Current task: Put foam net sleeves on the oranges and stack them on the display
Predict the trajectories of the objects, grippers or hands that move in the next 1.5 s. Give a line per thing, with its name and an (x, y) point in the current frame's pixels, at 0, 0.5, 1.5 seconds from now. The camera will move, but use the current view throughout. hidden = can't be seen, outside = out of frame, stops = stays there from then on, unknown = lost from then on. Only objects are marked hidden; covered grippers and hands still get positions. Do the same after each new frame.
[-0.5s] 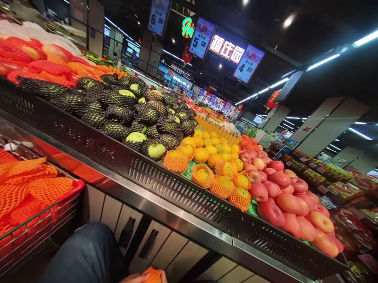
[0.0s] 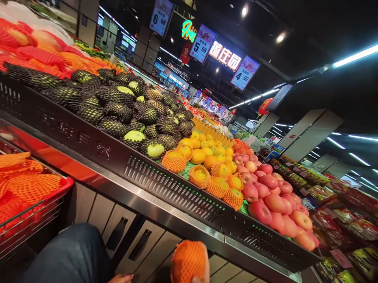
orange in orange foam net sleeve: hidden (226, 179) (202, 160)

